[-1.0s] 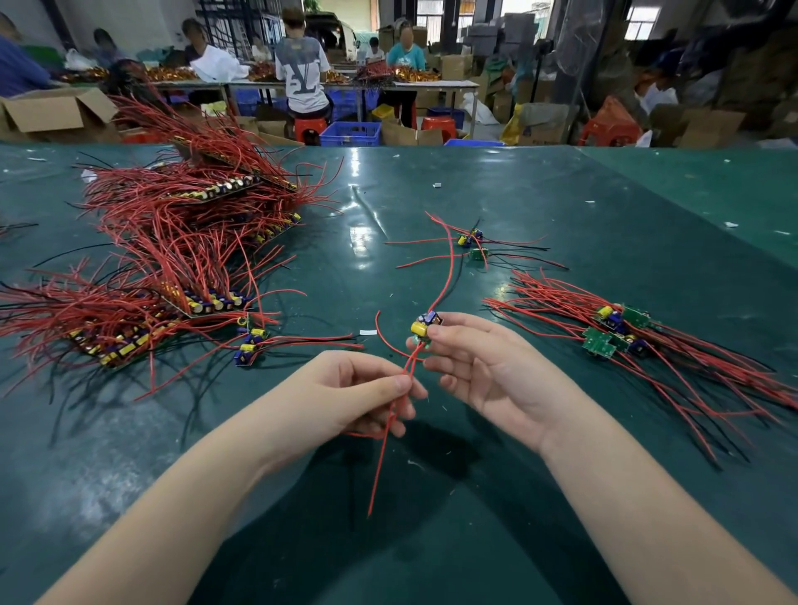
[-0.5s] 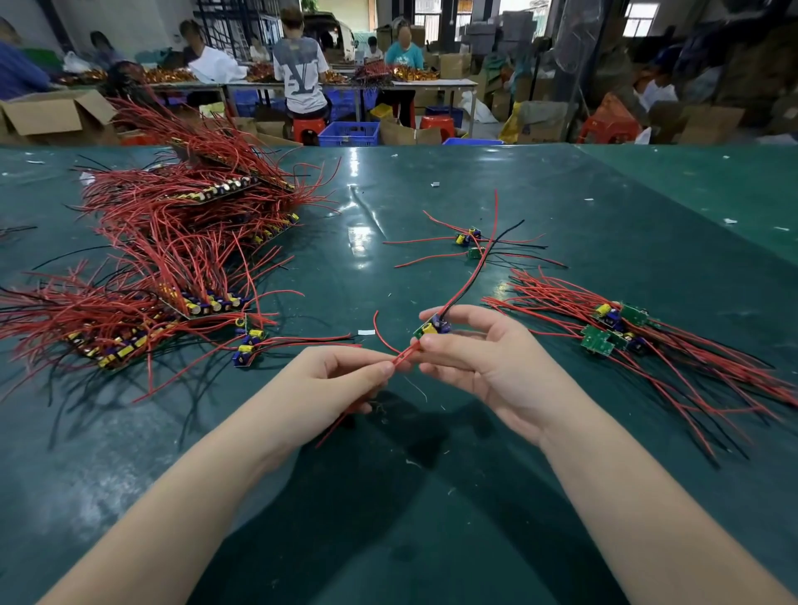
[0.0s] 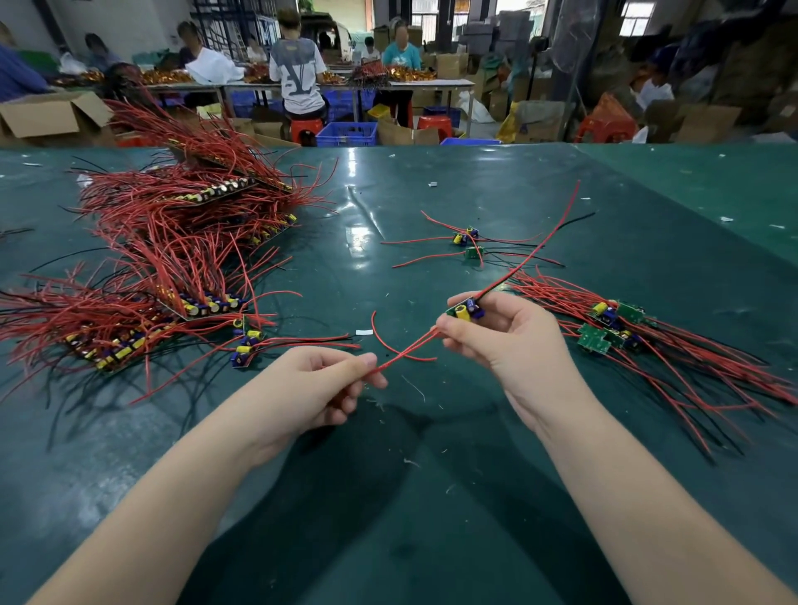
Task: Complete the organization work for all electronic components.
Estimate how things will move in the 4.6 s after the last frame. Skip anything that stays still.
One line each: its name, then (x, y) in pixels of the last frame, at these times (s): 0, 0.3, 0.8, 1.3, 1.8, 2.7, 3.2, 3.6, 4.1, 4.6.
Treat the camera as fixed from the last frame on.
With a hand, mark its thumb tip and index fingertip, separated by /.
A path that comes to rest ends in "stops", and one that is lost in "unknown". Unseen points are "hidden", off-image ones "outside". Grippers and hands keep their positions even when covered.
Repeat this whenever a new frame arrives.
small circuit board with red and black wires: (465, 311) (473, 306) (475, 297) (471, 306) (488, 297) (471, 312) (439, 324) (457, 311) (475, 317) (474, 304)
left hand: (378, 357)/(390, 389) (348, 315)/(359, 340) (335, 301)/(349, 323) (346, 303)/(349, 329) (337, 314)/(349, 332) (349, 349)/(354, 356) (370, 355)/(379, 363) (376, 344)/(370, 388) (374, 351)/(397, 377) (344, 311)/(362, 346)
right hand: (436, 326)/(445, 304) (447, 314)/(456, 302) (460, 304)/(459, 292) (443, 313)/(455, 298) (466, 302)/(475, 290) (445, 321)/(456, 307) (417, 341)/(425, 322) (431, 326)/(442, 306) (448, 324)/(457, 313) (479, 293)/(470, 299)

